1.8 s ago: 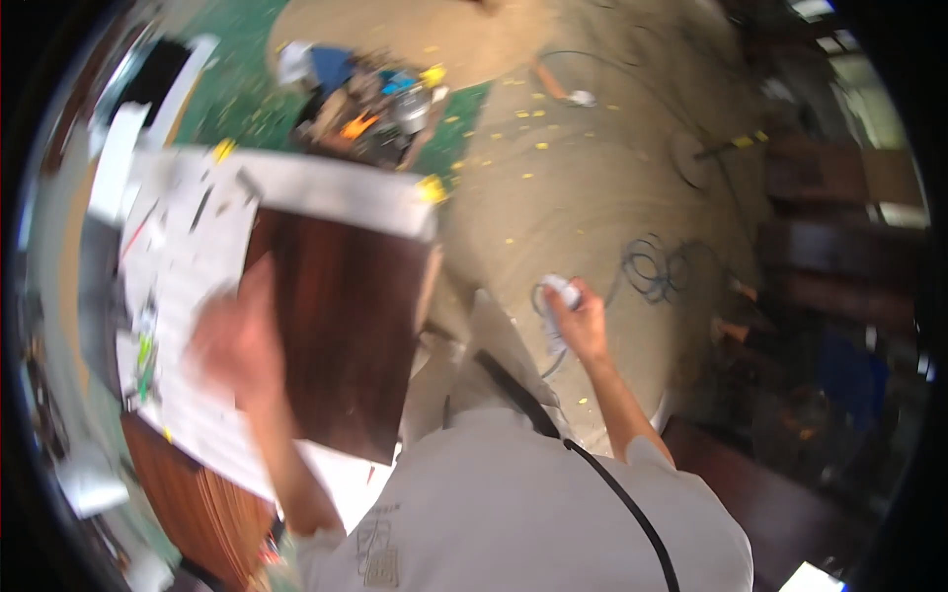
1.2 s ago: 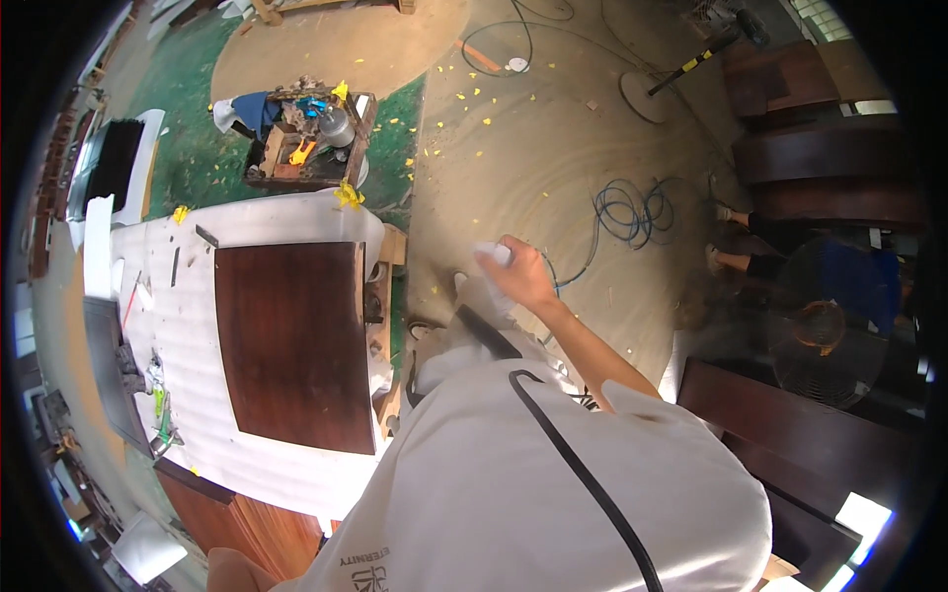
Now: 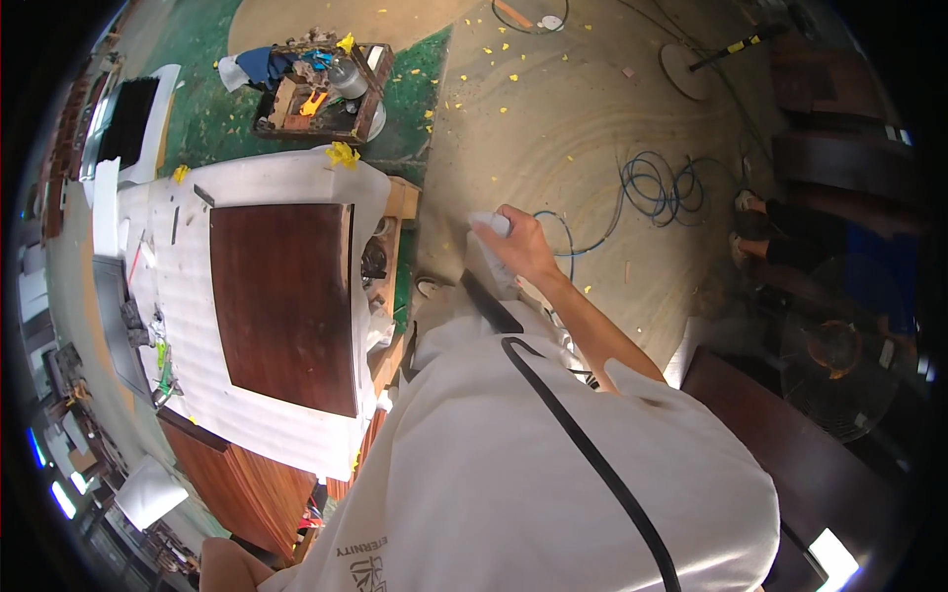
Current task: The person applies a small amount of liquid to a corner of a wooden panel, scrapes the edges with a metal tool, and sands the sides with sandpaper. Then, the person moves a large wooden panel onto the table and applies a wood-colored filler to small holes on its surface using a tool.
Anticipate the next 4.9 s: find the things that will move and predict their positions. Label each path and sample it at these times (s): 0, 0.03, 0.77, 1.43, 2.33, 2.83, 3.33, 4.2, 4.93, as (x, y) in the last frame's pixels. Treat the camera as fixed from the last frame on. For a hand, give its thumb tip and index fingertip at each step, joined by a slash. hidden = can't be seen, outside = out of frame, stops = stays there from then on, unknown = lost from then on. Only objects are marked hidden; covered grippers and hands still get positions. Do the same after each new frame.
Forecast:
dark brown wooden panel: (281, 306) (281, 306) (281, 306) (281, 306) (281, 306) (270, 300) (265, 318) (276, 319) (279, 319)
folded white sandpaper: (489, 231) (491, 231) (493, 218) (475, 213) (429, 173) (417, 157) (377, 168) hidden hidden
left hand: (435, 399)/(447, 370) (436, 398)/(450, 368) (455, 386)/(474, 338) (259, 262)/(262, 226) (355, 227)/(324, 193) (372, 257)/(363, 218) (365, 277)/(355, 255) (368, 278)/(386, 273) (360, 258)/(374, 247)
right hand: (476, 225)/(493, 232) (476, 225)/(493, 232) (479, 214)/(495, 220) (458, 205)/(463, 203) (409, 151)/(420, 158) (393, 148)/(404, 152) (358, 158)/(362, 164) (277, 120)/(282, 119) (208, 180)/(201, 185)

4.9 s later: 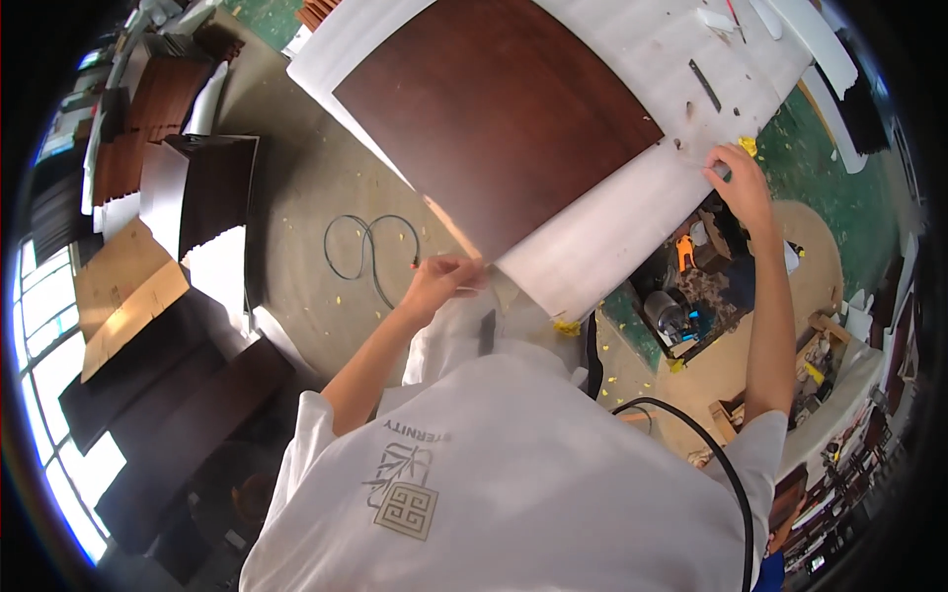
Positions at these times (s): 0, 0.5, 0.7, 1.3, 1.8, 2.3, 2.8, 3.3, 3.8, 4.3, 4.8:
flat metal scraper blade: (721, 172) (519, 282) (488, 273) (490, 268) (489, 284) (513, 288) (491, 270) stops
left hand: (477, 260)/(480, 272) (501, 268)/(498, 280) (463, 266)/(465, 252) (477, 258)/(482, 256) (465, 279)/(475, 274) (474, 313)/(491, 299) (474, 259)/(484, 252) (476, 257)/(486, 254) (471, 261)/(484, 259) (470, 271)/(487, 267) (476, 261)/(487, 256)
right hand: (709, 171)/(713, 162) (532, 285)/(535, 279) (509, 269)/(509, 265) (504, 263)/(504, 259) (509, 289)/(513, 279) (505, 304)/(506, 295) (513, 271)/(508, 262) (508, 262)/(505, 257) (506, 262)/(503, 258) (504, 274)/(501, 271) (510, 268)/(506, 262)

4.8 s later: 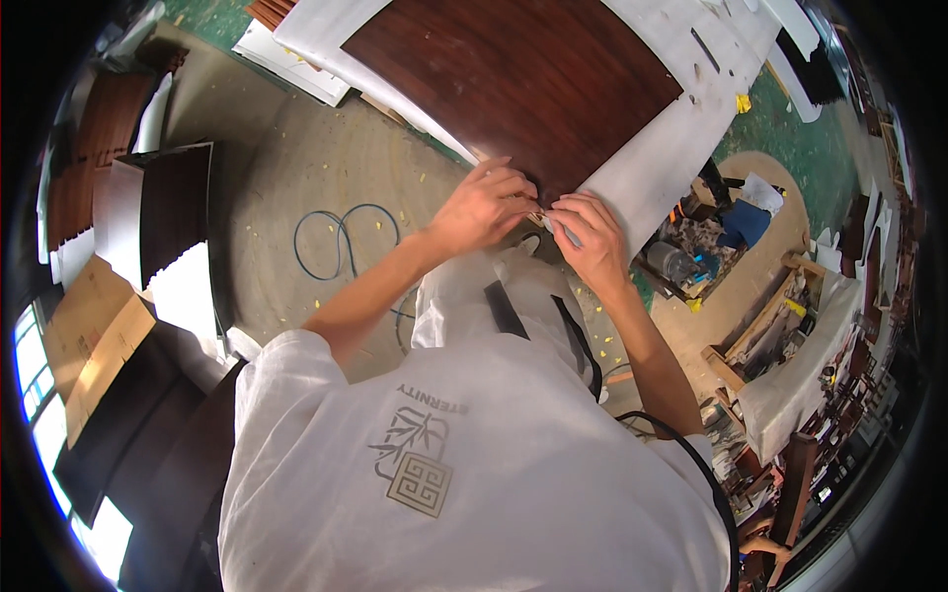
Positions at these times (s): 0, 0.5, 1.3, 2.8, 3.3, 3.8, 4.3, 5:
flat metal scraper blade: (551, 221) (548, 216) hidden (736, 96) (731, 62) stops
left hand: (522, 217)/(534, 210) (516, 215)/(536, 210) (510, 231)/(536, 224) (592, 87)/(592, 61) (578, 87)/(583, 55) (580, 85)/(583, 47) (579, 85)/(581, 47) (578, 96)/(588, 67)
right hand: (559, 220)/(556, 214) (557, 216)/(552, 210) (551, 233)/(550, 230) (740, 127)/(740, 122) (624, 211)/(625, 213) (622, 207)/(625, 212) (618, 204)/(621, 212) (617, 223)/(615, 228)

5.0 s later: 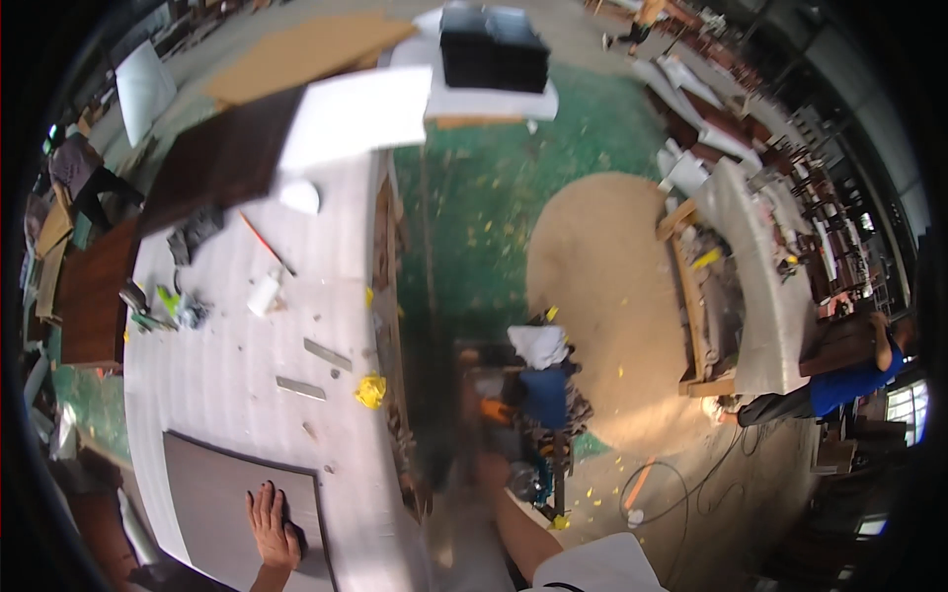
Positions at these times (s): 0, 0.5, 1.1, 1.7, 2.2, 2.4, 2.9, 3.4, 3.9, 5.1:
flat metal scraper blade: hidden hidden outside outside outside outside outside outside outside (363, 578)
left hand: (289, 524)/(277, 492) (303, 523)/(290, 500) outside outside outside outside outside outside outside outside
right hand: (477, 461)/(480, 464) (506, 534)/(511, 532) outside outside outside outside outside outside outside (379, 587)/(380, 581)

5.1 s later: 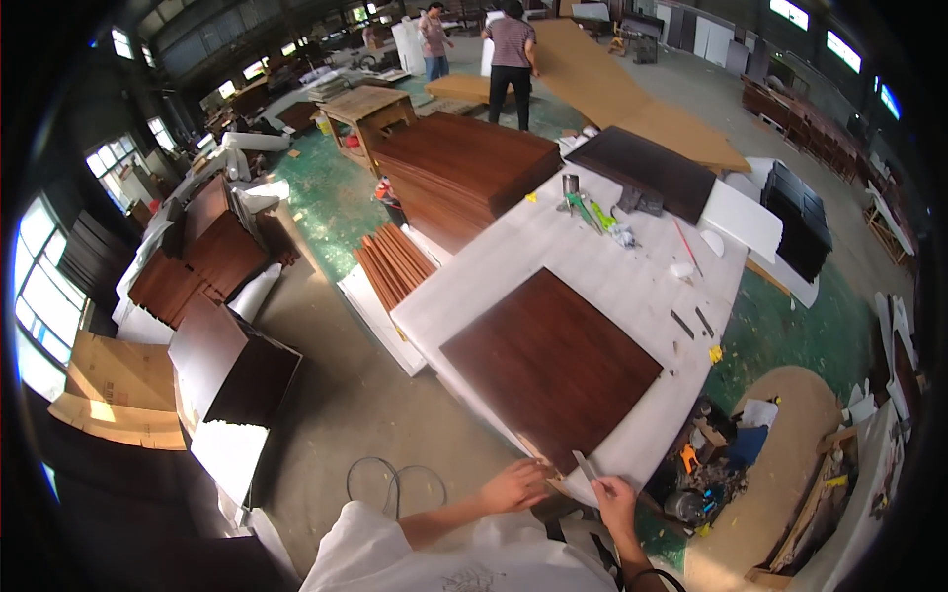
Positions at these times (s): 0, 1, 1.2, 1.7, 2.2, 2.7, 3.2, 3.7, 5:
flat metal scraper blade: (587, 468) (567, 483) (569, 484) (570, 486) (566, 488) (569, 484) (590, 491) (577, 468) (582, 478)
left hand: (538, 497)/(549, 486) (549, 478)/(557, 473) (547, 480)/(557, 477) (546, 484)/(557, 479) (545, 490)/(555, 484) (544, 487)/(554, 482) (524, 453)/(542, 435) (546, 384)/(545, 360) (547, 385)/(546, 359)
right hand: (592, 482)/(595, 478) (568, 476)/(568, 472) (569, 478)/(567, 475) (567, 482)/(567, 479) (567, 482)/(566, 480) (568, 482)/(566, 479) (597, 492)/(597, 488) (574, 465)/(571, 460) (577, 471)/(575, 467)

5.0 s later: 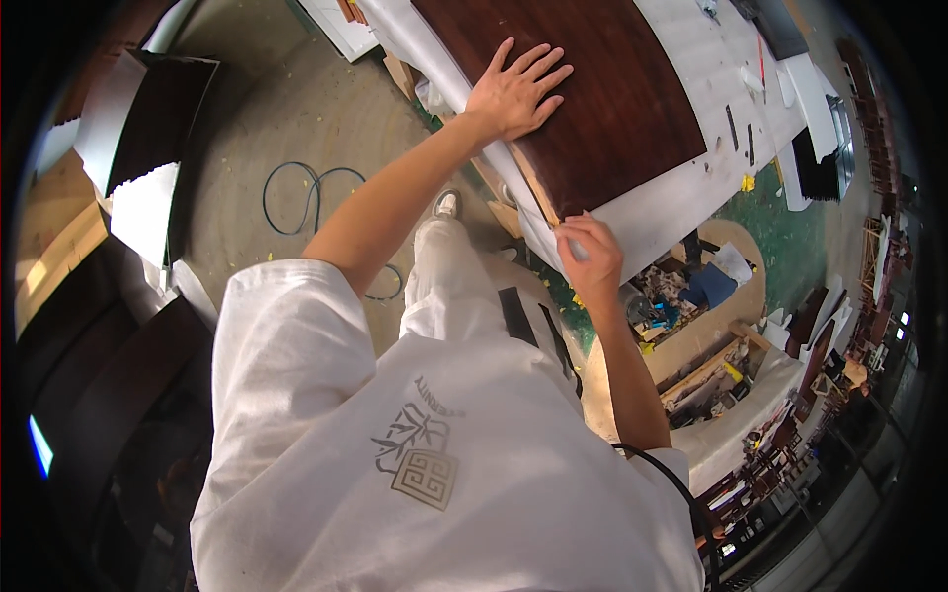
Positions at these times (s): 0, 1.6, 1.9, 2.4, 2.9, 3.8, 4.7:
flat metal scraper blade: (570, 243) (574, 233) (573, 228) (572, 241) (632, 286) (665, 248) (713, 114)
right hand: (566, 230)/(567, 225) (563, 228)/(564, 224) (567, 225)/(567, 220) (565, 233)/(565, 229) (628, 293)/(633, 289) (646, 265)/(646, 262) (614, 201)/(617, 202)

